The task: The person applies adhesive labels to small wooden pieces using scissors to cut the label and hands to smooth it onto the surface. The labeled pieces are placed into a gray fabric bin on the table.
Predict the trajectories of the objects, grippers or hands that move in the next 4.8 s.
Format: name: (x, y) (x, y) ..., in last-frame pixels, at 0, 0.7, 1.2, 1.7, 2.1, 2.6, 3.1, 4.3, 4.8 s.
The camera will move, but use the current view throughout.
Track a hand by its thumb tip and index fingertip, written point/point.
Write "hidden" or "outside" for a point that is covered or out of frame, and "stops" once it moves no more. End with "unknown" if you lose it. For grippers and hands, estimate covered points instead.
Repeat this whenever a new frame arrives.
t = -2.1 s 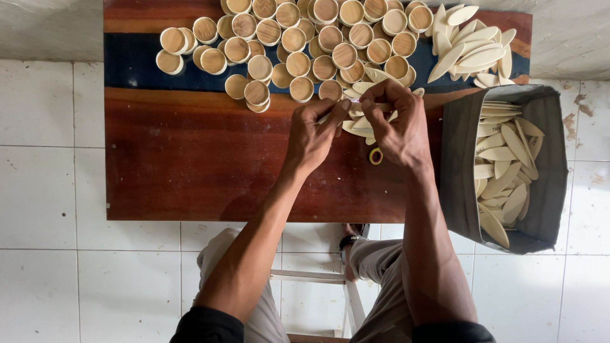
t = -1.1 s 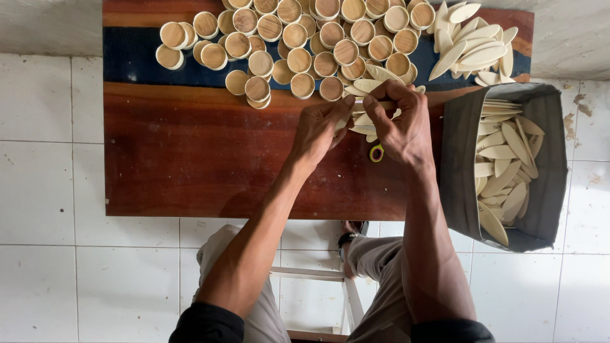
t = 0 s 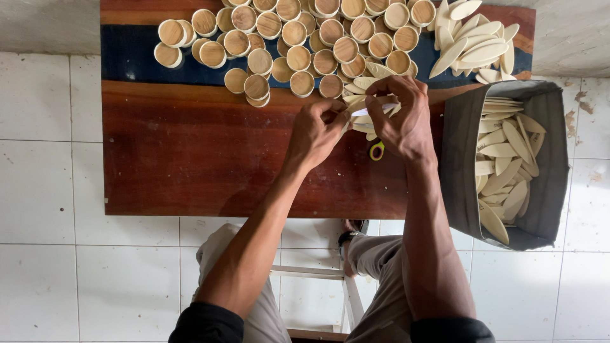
yellow-handled scissors: (377, 148) (386, 137) (384, 143) (387, 154) (397, 156) (371, 150) (367, 148) (351, 143) (349, 138)
thin roll of adhesive tape: (374, 106) (358, 71) (350, 67) (339, 68) (338, 64) (351, 63) (349, 67) (352, 83) (358, 87)
oval wooden piece: (345, 116) (345, 120) (345, 117) (336, 118) (334, 115) (336, 122) (328, 125) (323, 131) (325, 133)
left hand: (351, 114)/(353, 115) (351, 114)/(350, 83) (352, 115)/(345, 81) (337, 105)/(334, 80) (334, 106)/(330, 79) (341, 109)/(340, 78) (338, 112)/(337, 77) (334, 117)/(337, 102) (338, 119)/(340, 104)
right hand: (368, 101)/(369, 97) (388, 144)/(408, 112) (372, 152)/(402, 127) (387, 174)/(388, 158) (393, 180)/(404, 162) (364, 182)/(364, 155) (363, 177)/(362, 154) (350, 168)/(351, 150) (353, 163)/(352, 145)

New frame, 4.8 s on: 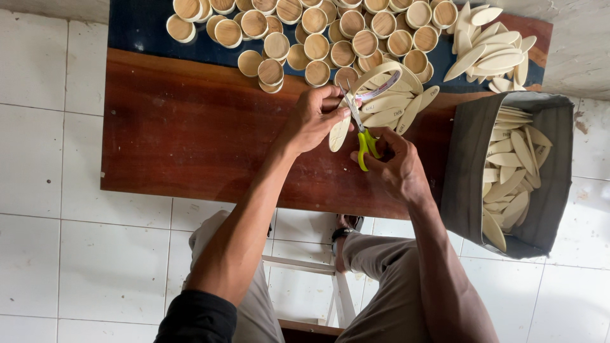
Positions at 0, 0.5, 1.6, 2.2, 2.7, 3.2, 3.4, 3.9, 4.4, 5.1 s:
yellow-handled scissors: (362, 133) (361, 131) (362, 130) (362, 134) (360, 136) (362, 136) (362, 135) (363, 132) (363, 134) (403, 130)
thin roll of adhesive tape: (377, 82) (377, 85) (381, 87) (383, 91) (385, 98) (388, 105) (391, 107) (393, 103) (392, 106) (346, 146)
oval wooden piece: (339, 126) (339, 127) (340, 130) (337, 131) (334, 133) (337, 136) (338, 135) (341, 135) (339, 134) (350, 118)
left hand: (354, 113)/(357, 98) (352, 111)/(355, 97) (353, 115)/(355, 103) (349, 119)/(355, 106) (350, 119)/(355, 113) (352, 125)/(353, 120) (355, 123)/(362, 116) (356, 120)/(363, 112) (350, 126)/(360, 113) (356, 107)/(367, 96)
right hand: (364, 159)/(364, 140) (363, 156)/(362, 137) (366, 156)/(366, 138) (362, 159)/(364, 142) (357, 162)/(359, 146) (357, 162)/(359, 146) (354, 160)/(358, 146) (354, 155)/(362, 144) (359, 159)/(364, 143) (389, 150)/(412, 134)

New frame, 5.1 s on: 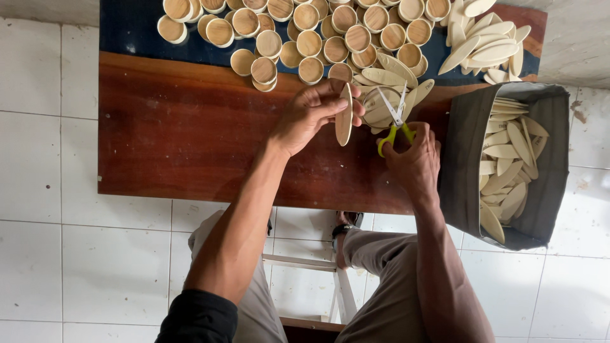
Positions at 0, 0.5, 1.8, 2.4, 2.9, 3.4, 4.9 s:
yellow-handled scissors: (397, 125) (368, 149) (348, 156) stops
oval wooden piece: (344, 114) (358, 112) (376, 102) (372, 106) (372, 112) (363, 117) (379, 137)
left hand: (349, 103)/(360, 91) (341, 103)/(347, 90) (360, 102)/(363, 81) (349, 105)/(350, 85) (345, 102)/(334, 101) (368, 125)/(363, 118) (384, 150)/(377, 152)
right hand: (385, 146)/(408, 128) (372, 172)/(381, 150) (397, 117)/(394, 103) (390, 121)/(389, 102) (402, 117)/(395, 141) (394, 118)/(386, 132) (394, 118)/(393, 120)

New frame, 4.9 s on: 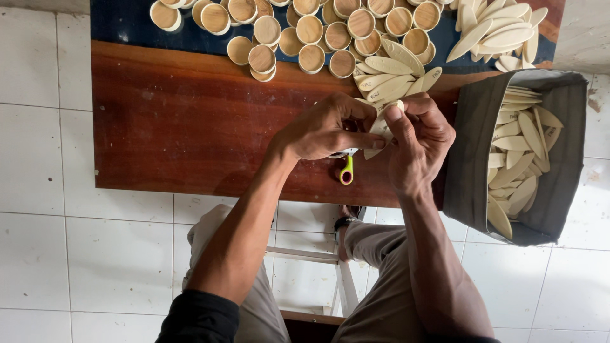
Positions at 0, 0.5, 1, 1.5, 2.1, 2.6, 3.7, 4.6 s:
oval wooden piece: (382, 131) (382, 133) (385, 133) (388, 121) (373, 104) (383, 112) (384, 108) (386, 107)
left hand: (387, 145)/(380, 147) (389, 145)/(379, 150) (390, 149)/(384, 152) (384, 142)/(378, 135) (364, 85)/(354, 99) (380, 85)/(376, 96) (367, 90)/(383, 93) (387, 88)/(399, 86)
right hand: (398, 110)/(397, 112) (397, 107)/(392, 115) (417, 98)/(399, 116) (402, 101)/(392, 115) (378, 110)/(378, 120) (389, 114)/(391, 129) (391, 117)/(393, 130) (392, 116)/(389, 120)

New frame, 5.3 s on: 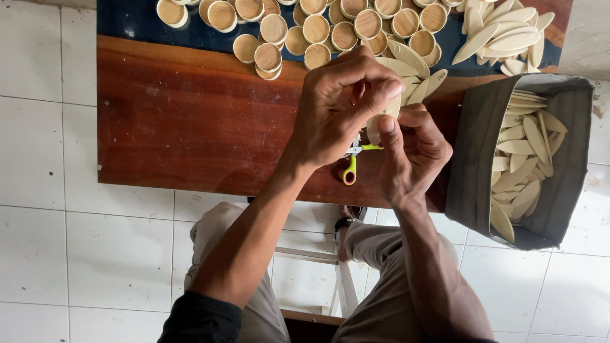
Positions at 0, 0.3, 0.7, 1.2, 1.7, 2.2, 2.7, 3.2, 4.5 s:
oval wooden piece: (385, 111) (379, 112) (384, 110) (385, 104) (379, 85) (379, 79) (391, 82) (401, 94) (344, 85)
left hand: (395, 87)/(396, 99) (396, 80)/(387, 103) (393, 83)/(396, 91) (399, 84)/(391, 104) (388, 83)/(368, 102) (388, 92)/(381, 91) (395, 107)/(382, 105) (358, 103)/(342, 88) (300, 128)/(287, 110)
right hand: (387, 119)/(392, 133) (379, 123)/(381, 133) (388, 118)/(387, 129) (393, 115)/(389, 124) (388, 114)/(383, 119) (384, 110)/(381, 124) (394, 103)/(391, 117) (392, 124)/(404, 104) (438, 114)/(451, 95)

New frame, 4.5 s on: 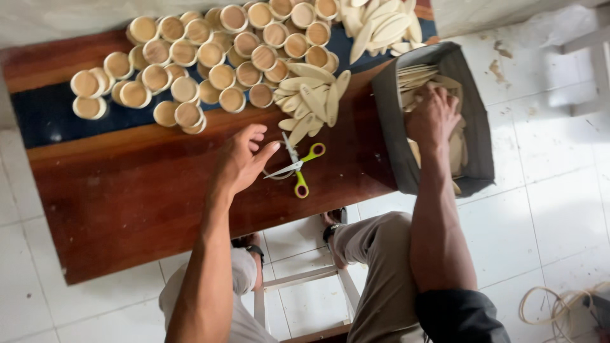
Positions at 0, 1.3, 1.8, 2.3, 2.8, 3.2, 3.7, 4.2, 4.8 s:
oval wooden piece: hidden hidden (315, 109) (314, 106) (313, 91) (311, 90) (306, 97) (306, 93) (300, 75)
handful of oval wooden pieces: hidden hidden (319, 116) (354, 117) (365, 110) (362, 108) (365, 105) (351, 105) (349, 105)
left hand: (277, 145)/(265, 131) (253, 170)/(239, 159) (307, 133)/(294, 122) (317, 97)/(321, 88) (319, 105)/(313, 65) (313, 89)/(315, 68) (300, 85)/(305, 82) (299, 94)/(294, 88) (298, 86)/(289, 80)
right hand: (408, 116)/(417, 97) (378, 115)/(382, 98) (309, 128)/(308, 117) (349, 119)/(346, 109) (366, 110)/(361, 103) (361, 108)/(357, 103) (371, 100)/(361, 95) (336, 104)/(328, 104) (337, 111)/(331, 105)

